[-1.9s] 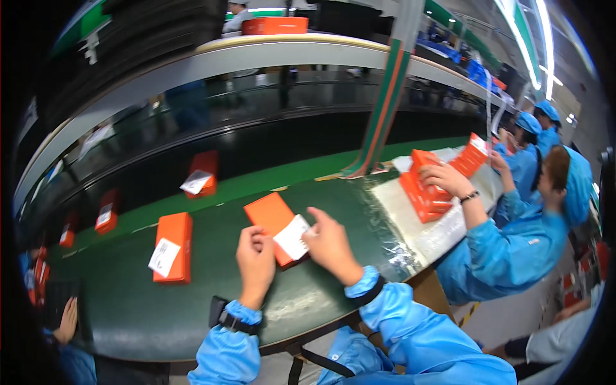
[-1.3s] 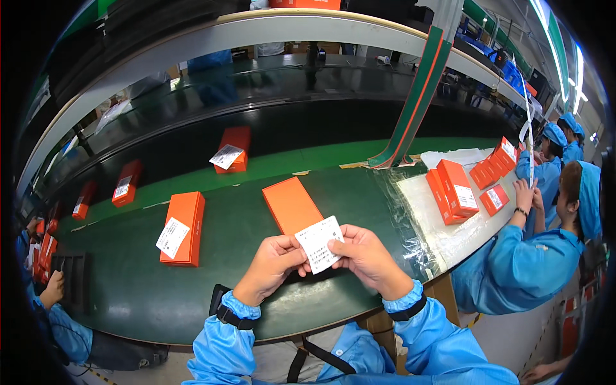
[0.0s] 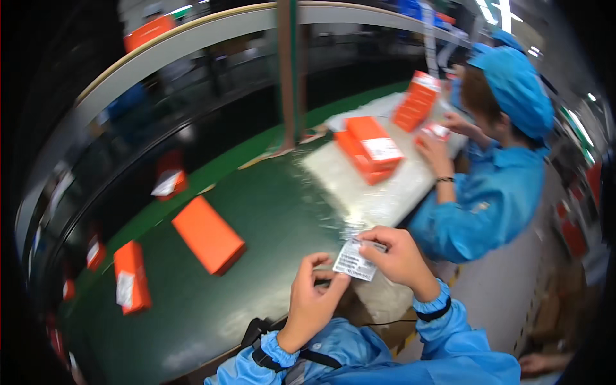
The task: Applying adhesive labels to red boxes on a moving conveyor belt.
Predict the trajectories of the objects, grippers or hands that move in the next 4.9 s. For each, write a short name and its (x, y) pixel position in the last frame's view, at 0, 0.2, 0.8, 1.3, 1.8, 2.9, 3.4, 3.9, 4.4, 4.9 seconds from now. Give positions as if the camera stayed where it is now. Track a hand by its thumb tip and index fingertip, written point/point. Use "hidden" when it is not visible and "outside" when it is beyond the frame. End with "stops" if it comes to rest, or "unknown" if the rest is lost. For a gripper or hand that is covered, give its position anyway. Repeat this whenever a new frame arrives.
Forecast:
red box: (208, 234) (208, 234) (208, 234) (208, 234) (207, 237) (315, 166) (339, 165) stops
red box: (170, 176) (170, 176) (170, 176) (170, 176) (170, 176) (170, 176) (255, 124) (230, 232) (217, 241) (217, 241)
white barcode label: (357, 259) (263, 249) (212, 249) (214, 249) (208, 251) (328, 174) (353, 172) stops
white barcode label: (166, 185) (166, 185) (166, 185) (166, 185) (166, 185) (166, 185) (260, 132) (277, 250) (280, 249) (289, 258)
left hand: (342, 273)/(333, 263) (263, 259)/(262, 258) (186, 258)/(188, 259) (200, 261)/(200, 262) (211, 271)/(212, 253) (196, 265)/(194, 259) (195, 258)/(194, 255) (222, 256)/(210, 248) (223, 262)/(218, 254) (232, 279)/(237, 278)
right hand: (362, 251)/(356, 239) (280, 242)/(285, 215) (233, 236)/(240, 238) (234, 237)/(242, 238) (233, 238)/(241, 239) (326, 190)/(331, 161) (235, 151)/(248, 134) (239, 288)/(233, 251) (263, 263)/(264, 241) (258, 260)/(255, 251)

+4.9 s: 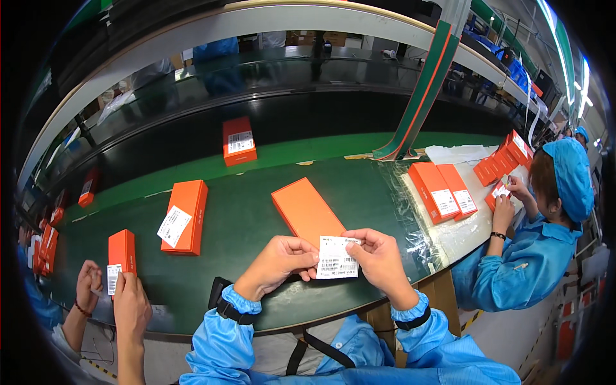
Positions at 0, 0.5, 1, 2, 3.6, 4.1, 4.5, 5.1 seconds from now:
red box: (307, 214) (307, 214) (307, 214) (307, 214) (310, 221) (312, 210) (422, 172) (436, 176)
red box: (239, 141) (239, 141) (239, 141) (239, 141) (239, 141) (239, 141) (239, 141) (354, 124)
white barcode label: (338, 257) (356, 284) (492, 272) (324, 228) (320, 232) (327, 229) (433, 187) (446, 186)
white barcode label: (240, 142) (240, 142) (240, 142) (240, 142) (240, 142) (240, 142) (240, 142) (361, 128)
left hand: (317, 255)/(320, 256) (343, 278)/(354, 277) (421, 300)/(417, 300) (302, 232)/(307, 225) (308, 237)/(292, 235) (301, 226)/(295, 228) (286, 227)/(285, 228) (296, 225)/(294, 229)
right hand: (346, 246)/(343, 237) (352, 275)/(347, 257) (486, 269)/(486, 264) (347, 229)/(348, 233) (335, 226)/(344, 228) (319, 243)/(335, 199) (415, 195)/(434, 171) (347, 140)/(364, 129)

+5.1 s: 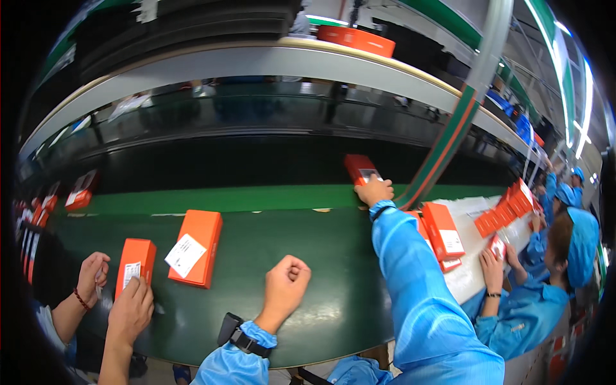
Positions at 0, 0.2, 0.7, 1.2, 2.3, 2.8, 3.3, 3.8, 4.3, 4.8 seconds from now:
red box: (363, 171) (336, 184) (313, 267) stops
white barcode label: (370, 175) (343, 186) (338, 279) (342, 290) (485, 314) (386, 310) (331, 282) stops
left hand: (306, 268)/(303, 271) (297, 262)/(295, 266) (296, 261)/(293, 262) (318, 287)/(321, 287) (414, 350)/(414, 345) (357, 316)/(355, 314) (281, 258)/(279, 256) (294, 267)/(293, 266) (295, 269)/(294, 268) (306, 276)/(296, 268)
right hand: (356, 186)/(372, 177) (334, 194)/(348, 184) (344, 281)/(350, 269) (346, 285)/(340, 270) (490, 311)/(493, 303) (391, 304)/(409, 275) (340, 274)/(344, 277) stops

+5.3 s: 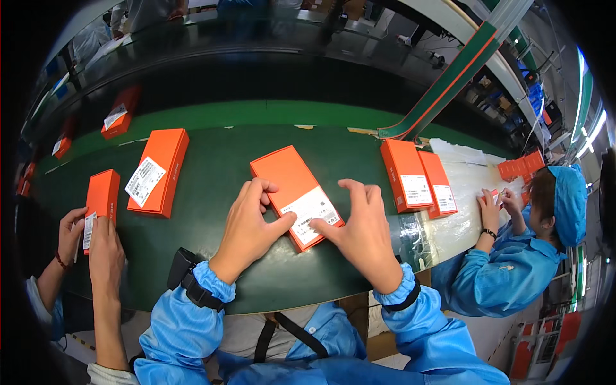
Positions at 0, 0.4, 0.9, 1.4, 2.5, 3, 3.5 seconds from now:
red box: (295, 196) (295, 195) (294, 193) (297, 193) (295, 198) (312, 171) (400, 227)
white barcode label: (310, 215) (309, 215) (310, 212) (306, 208) (312, 219) (324, 191) (413, 244)
left hand: (291, 218)/(274, 193) (275, 201)/(272, 190) (281, 205)/(283, 191) (283, 206)/(284, 196) (284, 212)/(279, 196) (267, 178)/(262, 166) (410, 195)/(425, 191)
right hand: (324, 214)/(342, 199) (328, 210)/(338, 205) (320, 200)/(326, 202) (315, 185)/(318, 187) (340, 208)/(363, 181) (301, 217)/(329, 170) (394, 259)/(423, 224)

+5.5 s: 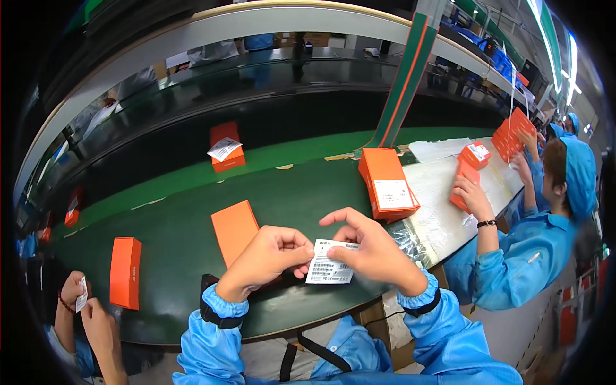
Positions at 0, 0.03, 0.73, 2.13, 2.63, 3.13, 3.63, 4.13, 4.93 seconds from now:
red box: (236, 231) (236, 231) (236, 231) (251, 244) (252, 245) (250, 244) (241, 236) (379, 173) (395, 174)
red box: (226, 146) (226, 146) (226, 146) (226, 146) (226, 146) (226, 146) (226, 146) (226, 146) (343, 123)
white barcode label: (332, 262) (333, 262) (469, 270) (250, 264) (249, 263) (252, 263) (255, 253) (390, 187) (397, 193)
white barcode label: (223, 149) (223, 149) (223, 149) (223, 149) (223, 149) (223, 149) (223, 149) (223, 149) (352, 128)
left hand: (313, 248)/(313, 253) (313, 250)/(314, 257) (386, 292)/(385, 296) (217, 215)/(220, 218) (219, 218)/(220, 219) (245, 246)/(223, 215) (196, 226)/(193, 220) (210, 230)/(211, 222) (229, 237)/(227, 229)
right hand: (331, 255)/(325, 223) (330, 256)/(325, 225) (458, 267)/(461, 265) (278, 253)/(285, 254) (276, 253)/(283, 254) (274, 260)/(286, 246) (252, 277)/(250, 228) (377, 200)/(392, 167) (341, 136)/(360, 129)

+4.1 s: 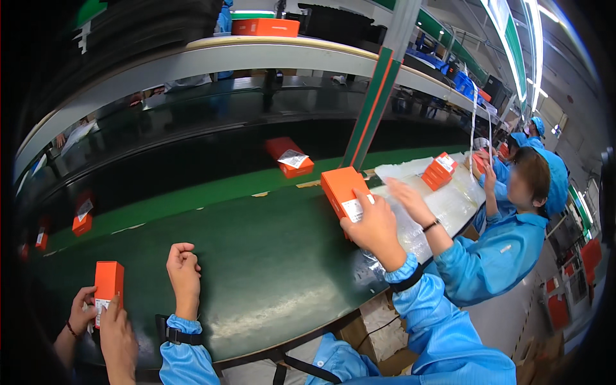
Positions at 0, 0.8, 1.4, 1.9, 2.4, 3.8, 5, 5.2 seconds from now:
red box: (347, 195) (363, 195) (363, 195) hidden hidden hidden hidden hidden
red box: (290, 157) (307, 151) (274, 261) (287, 283) (287, 283) (287, 283) (265, 274) (266, 276)
white barcode label: (358, 207) (365, 212) (370, 215) hidden hidden hidden hidden hidden
white barcode label: (293, 159) (314, 155) (289, 286) (310, 287) (333, 303) (333, 285) (280, 289) (280, 289)
left hand: (191, 255)/(192, 248) (211, 261)/(209, 253) (229, 256)/(226, 255) (278, 316)/(269, 307) (307, 326)/(307, 324) (306, 301)/(306, 300) (246, 258)/(236, 249) (247, 259)/(235, 248)
right hand: (347, 220)/(358, 189) (309, 164)/(327, 156) (285, 306)/(302, 269) (303, 291)/(310, 279) (321, 310)/(316, 290) (334, 292)/(333, 275) (305, 287)/(311, 292) (303, 287)/(309, 292)

